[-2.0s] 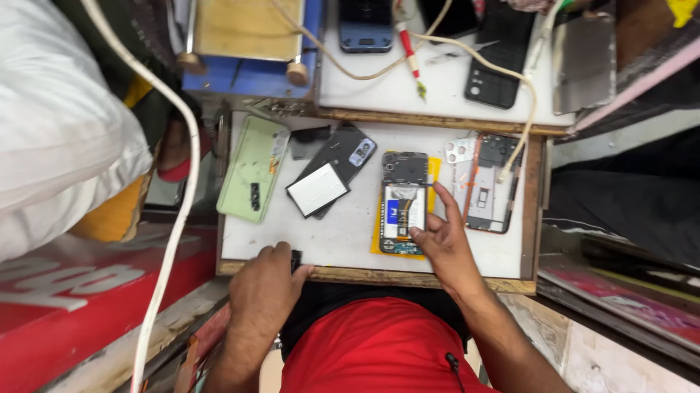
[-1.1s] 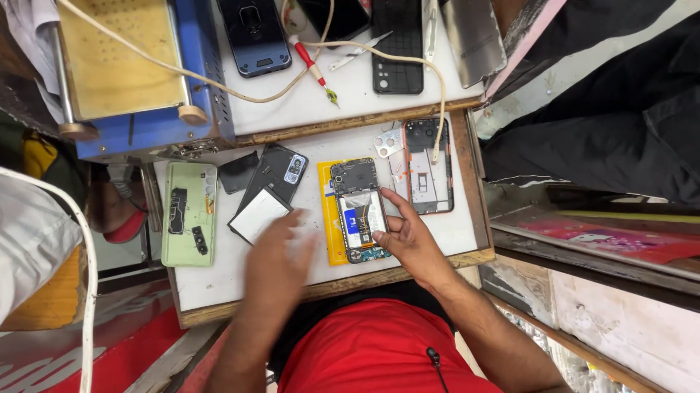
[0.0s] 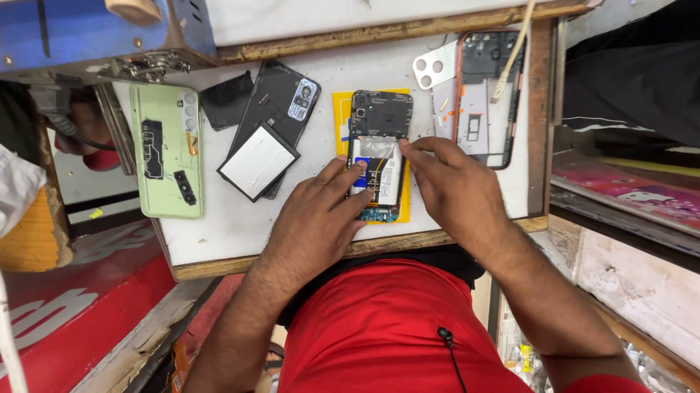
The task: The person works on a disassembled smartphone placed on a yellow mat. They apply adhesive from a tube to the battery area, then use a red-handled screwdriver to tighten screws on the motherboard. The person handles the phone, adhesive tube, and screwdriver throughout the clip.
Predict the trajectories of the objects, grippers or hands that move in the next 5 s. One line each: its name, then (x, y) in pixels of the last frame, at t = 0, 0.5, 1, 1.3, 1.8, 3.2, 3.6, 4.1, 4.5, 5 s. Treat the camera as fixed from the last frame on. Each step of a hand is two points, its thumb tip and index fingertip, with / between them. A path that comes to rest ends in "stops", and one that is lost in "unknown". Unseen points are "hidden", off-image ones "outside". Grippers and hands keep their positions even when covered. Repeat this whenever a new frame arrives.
disassembled smartphone with exposed battery: (377, 156) (377, 151) (378, 148) (377, 145) stops
left hand: (362, 228)/(368, 195) (364, 222)/(367, 190) (363, 222)/(367, 190) (365, 220)/(367, 188) (389, 215)/(393, 177) (391, 219)/(390, 182) (391, 219)/(390, 182) (390, 220)/(389, 183) (385, 213)/(388, 178) (390, 212)/(393, 176)
right hand: (418, 172)/(403, 143) (420, 181)/(401, 154) (407, 195)/(403, 181) (403, 204)/(408, 196) (419, 180)/(420, 164) (410, 141)/(413, 139) (410, 143)/(412, 144) (405, 150)/(413, 154) (410, 149)/(408, 153) (413, 176)/(415, 187)

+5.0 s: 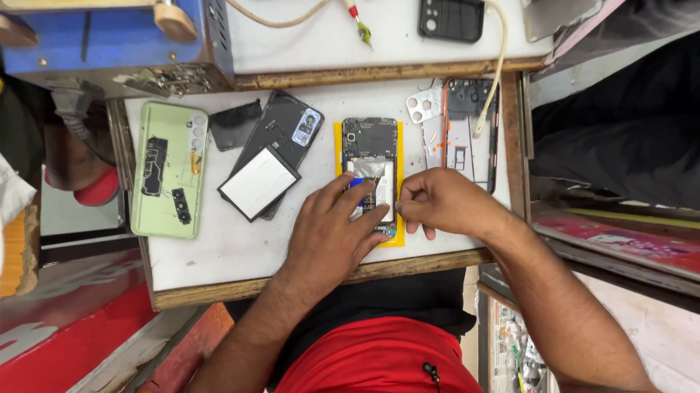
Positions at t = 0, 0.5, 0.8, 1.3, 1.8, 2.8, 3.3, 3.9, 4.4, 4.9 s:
white adhesive tube with green nozzle: hidden hidden hidden hidden hidden hidden outside outside outside (364, 121)
crumpled pink patterned cloth: hidden hidden hidden hidden hidden hidden outside hidden hidden (418, 132)
left hand: (383, 242)/(385, 208) (383, 242)/(383, 209) (376, 236)/(384, 226) (375, 238)/(381, 223) (385, 243)/(384, 225) (360, 99)/(356, 68) outside outside outside (372, 176)/(371, 152)
right hand: (403, 209)/(405, 219) (400, 222)/(405, 231) (397, 225)/(404, 231) (397, 228)/(400, 233) (395, 224)/(402, 236) (395, 206)/(394, 172) (403, 195)/(398, 184) (407, 193)/(402, 184) (411, 193)/(403, 184) (370, 187)/(359, 186)

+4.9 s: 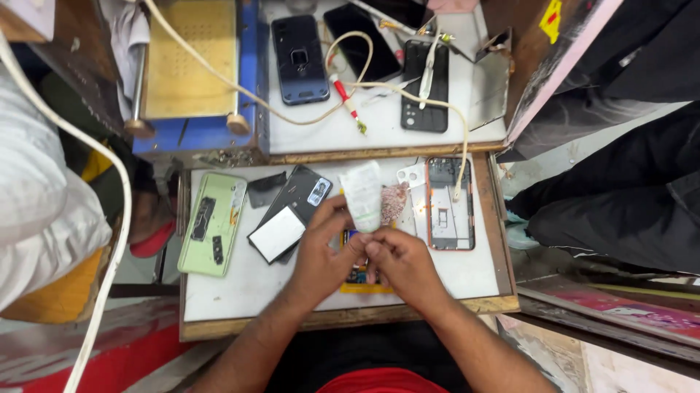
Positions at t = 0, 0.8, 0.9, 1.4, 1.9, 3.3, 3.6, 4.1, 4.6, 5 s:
white adhesive tube with green nozzle: (363, 196) (288, 258) (284, 263) (328, 344) (339, 327) (362, 233) (364, 235) (368, 242) (363, 250) (363, 253)
crumpled pink patterned cloth: (394, 202) (430, 62) (399, 83) (399, 83) hidden hidden hidden hidden hidden hidden
left hand: (367, 236)/(367, 218) (284, 269)/(291, 261) (290, 279)/(290, 259) (305, 351)/(316, 321) (329, 332)/(323, 302) (353, 234)/(360, 219) (350, 239)/(360, 220) (344, 246)/(361, 226) (337, 256)/(357, 234) (342, 257)/(358, 238)
right hand: (369, 247)/(361, 248) (443, 148)/(447, 126) (377, 232)/(380, 217) (363, 341)/(355, 361) (363, 350)/(360, 348) (407, 273)/(386, 250) (407, 272)/(387, 250) (413, 269)/(395, 239) (412, 266)/(386, 235) (412, 266)/(386, 237)

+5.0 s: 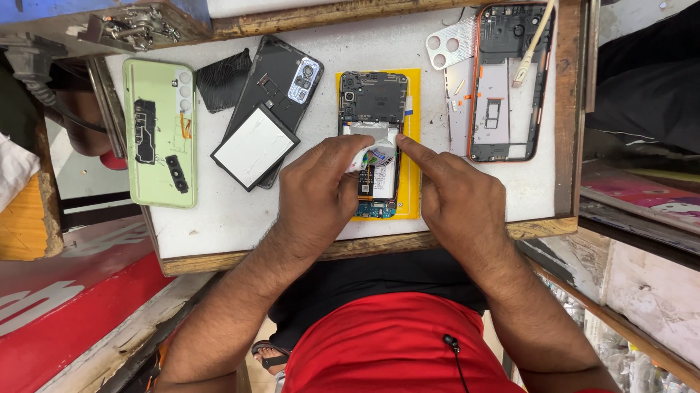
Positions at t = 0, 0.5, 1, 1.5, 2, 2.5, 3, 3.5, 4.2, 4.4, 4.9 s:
disassembled smartphone with exposed battery: (371, 145) (369, 153) (370, 137) (362, 130) (375, 129) (373, 129) (370, 129) (369, 128) (364, 128) (368, 131) (367, 133)
white adhesive tube with green nozzle: (372, 158) (353, 152) (359, 149) (364, 145) (364, 155) (369, 182) (372, 182) (361, 172) (357, 159) (357, 158) (331, 155)
left hand: (344, 163)/(365, 137) (343, 150)/(345, 136) (349, 156)/(352, 133) (357, 150)/(361, 131) (350, 158)/(358, 136) (337, 189)/(361, 161) (343, 190)/(367, 162) (344, 171)/(355, 152) (342, 164)/(343, 141) (344, 163)/(344, 143) (323, 154)/(331, 146)
right hand: (437, 173)/(405, 134) (436, 182)/(400, 149) (429, 183)/(398, 156) (426, 196)/(395, 166) (434, 201)/(401, 179) (447, 199)/(413, 179) (441, 195)/(405, 169) (431, 192)/(399, 171) (428, 197)/(395, 182) (429, 203)/(392, 186) (434, 200)/(415, 188)

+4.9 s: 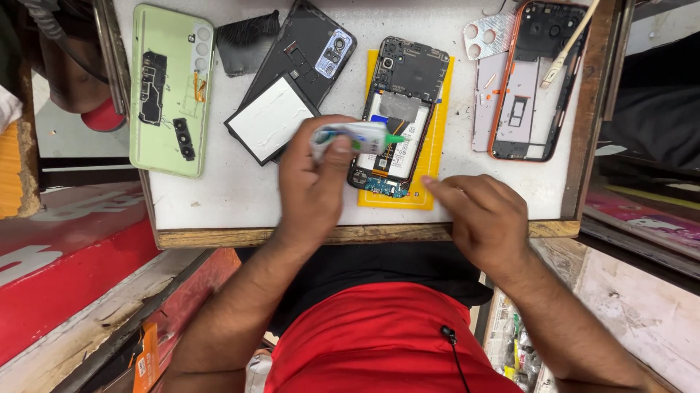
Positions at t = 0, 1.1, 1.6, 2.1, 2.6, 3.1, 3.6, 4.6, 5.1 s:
disassembled smartphone with exposed battery: (399, 118) (399, 118) (399, 118) (399, 118) (399, 118) (399, 118) (399, 118) (360, 134) (370, 104)
white adhesive tube with green nozzle: (354, 139) (385, 224) (380, 224) (377, 227) (381, 219) (428, 185) (426, 61) outside outside
left hand: (347, 137)/(354, 130) (376, 230)/(378, 209) (373, 231)/(376, 210) (372, 232)/(375, 212) (383, 223)/(377, 197) (363, 177)/(398, 135) outside (352, 192)/(345, 132) (347, 126)/(355, 100)
right hand: (449, 194)/(432, 180) (438, 246)/(433, 243) (435, 248)/(433, 245) (431, 247)/(430, 244) (421, 225)/(416, 205) (457, 154)/(469, 78) (446, 165)/(427, 127) (398, 192)/(384, 172) (394, 173)/(394, 157)

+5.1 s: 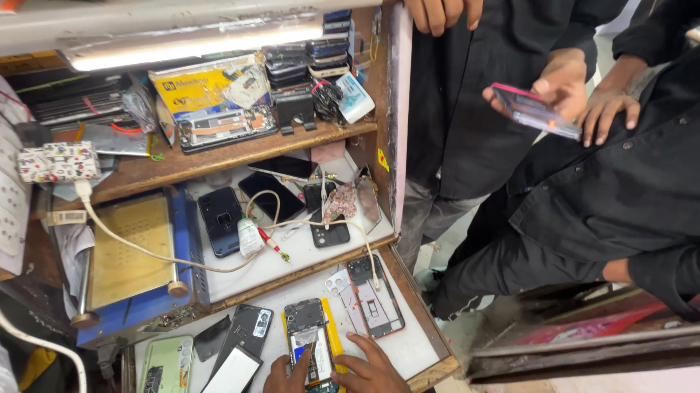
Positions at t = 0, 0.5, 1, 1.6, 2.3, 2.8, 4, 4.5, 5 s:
left hand: (307, 372)/(307, 349) outside/(322, 354) outside/(336, 362) outside/(336, 372) outside/(337, 378) outside/(334, 388) outside/(328, 383) stops
right hand: (341, 390)/(336, 378) outside/(347, 382) outside/(344, 386) (363, 392)/(346, 384) outside/(351, 390) (368, 387)/(346, 369) (366, 385)/(350, 373) (349, 362)/(328, 348) (352, 358)/(332, 345)

